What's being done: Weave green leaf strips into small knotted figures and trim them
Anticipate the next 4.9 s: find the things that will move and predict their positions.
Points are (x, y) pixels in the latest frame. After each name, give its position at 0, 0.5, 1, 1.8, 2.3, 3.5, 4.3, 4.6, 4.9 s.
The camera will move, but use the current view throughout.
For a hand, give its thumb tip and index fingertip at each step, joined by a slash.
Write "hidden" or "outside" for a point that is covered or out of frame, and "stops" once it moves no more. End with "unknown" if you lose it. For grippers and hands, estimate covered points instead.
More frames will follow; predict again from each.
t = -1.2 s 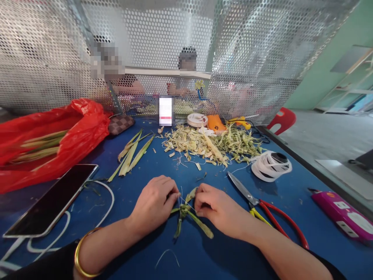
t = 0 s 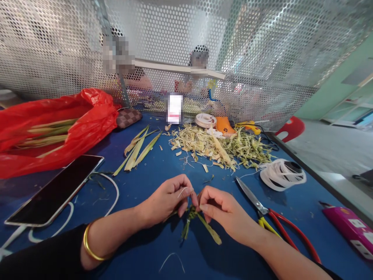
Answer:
knotted green leaf figure: (192, 213) (190, 214) (191, 214) (191, 212) (190, 208) (191, 208) (194, 209) (193, 209) (188, 202)
thin white string: (186, 194) (190, 199) (191, 199) (196, 196) (194, 200) stops
left hand: (196, 189)/(193, 198) (189, 197)/(189, 205) (195, 205)/(191, 212) (200, 198)/(195, 208) (197, 196)/(194, 197) (185, 196)/(192, 199) (191, 194)/(190, 200) (189, 194)/(188, 200) (180, 185)/(179, 191)
right hand: (200, 205)/(205, 212) (201, 207)/(204, 214) (196, 203)/(197, 210) (201, 194)/(194, 192) (198, 203)/(200, 210) (202, 198)/(191, 186) (201, 197)/(196, 201) (206, 199)/(204, 203) (215, 212)/(215, 220)

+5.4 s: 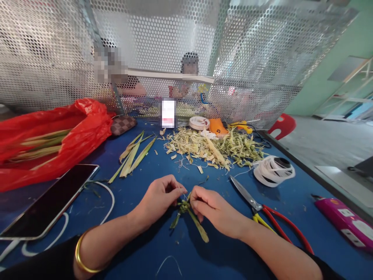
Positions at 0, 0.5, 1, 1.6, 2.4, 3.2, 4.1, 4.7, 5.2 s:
knotted green leaf figure: (185, 206) (184, 216) (189, 200) (205, 186) (183, 197) (177, 186) (177, 156) (176, 156) (181, 158)
red and yellow handled scissors: (257, 206) (257, 206) (257, 206) (257, 206) (257, 206) (249, 200) (213, 178) (219, 178) (215, 182)
thin white string: (186, 198) (188, 203) (193, 186) (208, 173) (198, 179) (187, 187) (182, 202) stops
left hand: (185, 189)/(179, 194) (187, 199)/(182, 204) (189, 183)/(185, 177) (208, 192)/(203, 182) (192, 191)/(190, 197) (185, 183)/(185, 187) (181, 147)/(180, 151) (181, 148)/(181, 152) (184, 150)/(183, 153)
right hand: (194, 203)/(198, 210) (194, 206)/(198, 214) (194, 190)/(199, 199) (217, 176)/(217, 187) (203, 178)/(204, 184) (275, 226)/(259, 195) (219, 187)/(210, 183) (229, 177)/(214, 184) (224, 180)/(213, 187)

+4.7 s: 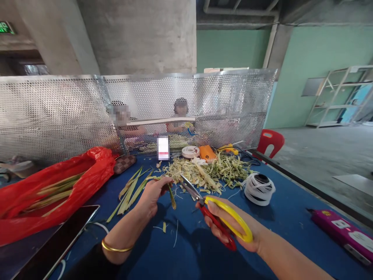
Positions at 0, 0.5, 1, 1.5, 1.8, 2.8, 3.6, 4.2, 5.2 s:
knotted green leaf figure: (169, 186) (173, 188) (178, 192) (179, 195) (179, 194) (200, 203) (204, 196) (209, 189) (208, 201)
red and yellow handled scissors: (202, 201) (200, 206) (199, 203) (198, 203) (198, 203) (210, 186) (219, 177) (195, 214) (222, 180)
left hand: (173, 178)/(173, 182) (175, 180)/(175, 183) (182, 186)/(184, 188) (183, 187)/(185, 189) (183, 186)/(184, 188) (208, 206)/(202, 202) (204, 202)/(202, 193) (203, 203)/(199, 216) (210, 206)/(199, 190)
right hand: (206, 199)/(201, 208) (202, 202)/(201, 213) (196, 211)/(199, 209) (194, 210)/(196, 210) (193, 208)/(196, 209) (203, 201)/(208, 186) (209, 195)/(215, 181) (212, 214)/(199, 195) (210, 195)/(217, 188)

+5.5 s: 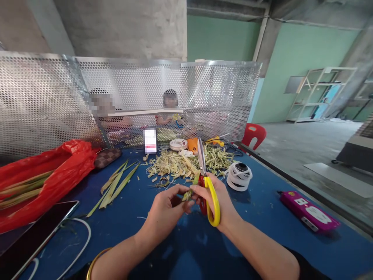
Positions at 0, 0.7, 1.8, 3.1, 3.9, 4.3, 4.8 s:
knotted green leaf figure: (188, 195) (186, 196) (164, 176) (166, 181) (164, 183) (183, 186) (190, 192)
red and yellow handled scissors: (203, 172) (203, 174) (192, 190) (192, 193) (195, 180) (200, 170) (205, 170)
left hand: (195, 203)/(195, 195) (189, 190)/(189, 199) (168, 174)/(167, 180) (168, 177)/(169, 181) (169, 176)/(165, 174) (184, 190)/(179, 186) (189, 195)/(187, 200)
right hand: (190, 186)/(198, 179) (190, 188)/(195, 177) (191, 209)/(188, 190) (187, 206)/(188, 202) (191, 193)/(192, 182) (192, 185)/(196, 174) (195, 182)/(198, 175)

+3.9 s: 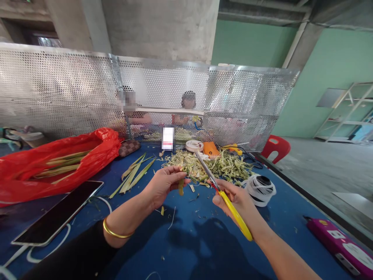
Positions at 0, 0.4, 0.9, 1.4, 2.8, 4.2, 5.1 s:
knotted green leaf figure: (182, 180) (201, 186) (207, 194) (183, 173) (185, 177) stops
red and yellow handled scissors: (214, 183) (220, 174) (226, 175) (216, 194) (210, 193) (208, 194) (207, 196)
left hand: (187, 174)/(183, 171) (204, 191)/(197, 185) (207, 196)/(203, 200) (185, 170)/(184, 172) (187, 173)/(187, 171) (188, 173)/(185, 176) (188, 173)/(185, 178)
right hand: (211, 195)/(210, 184) (211, 188)/(214, 177) (215, 184)/(216, 178) (214, 209)/(210, 192) (210, 206)/(209, 195) (204, 208)/(206, 195) (202, 206)/(202, 199)

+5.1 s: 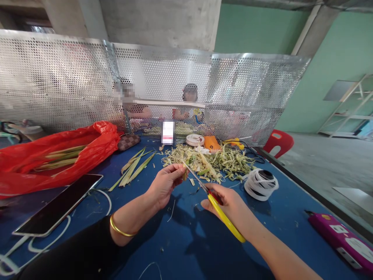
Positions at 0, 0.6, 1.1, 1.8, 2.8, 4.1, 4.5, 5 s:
knotted green leaf figure: (185, 173) (185, 174) (200, 182) (200, 177) (185, 186) (188, 200) (190, 195) (189, 196)
red and yellow handled scissors: (206, 190) (207, 191) (215, 176) (216, 173) (210, 187) (204, 195) stops
left hand: (188, 167)/(184, 172) (188, 169)/(184, 173) (179, 162)/(176, 165) (194, 180)/(194, 181) (190, 188)/(186, 197) (192, 192)/(190, 195) (193, 194)/(192, 192) (193, 195)/(191, 192)
right hand: (202, 200)/(201, 193) (202, 201)/(202, 198) (209, 190)/(212, 182) (215, 182)/(218, 178) (211, 189)/(209, 184) (195, 192)/(198, 198) (200, 183)/(198, 189) (195, 193)/(195, 192)

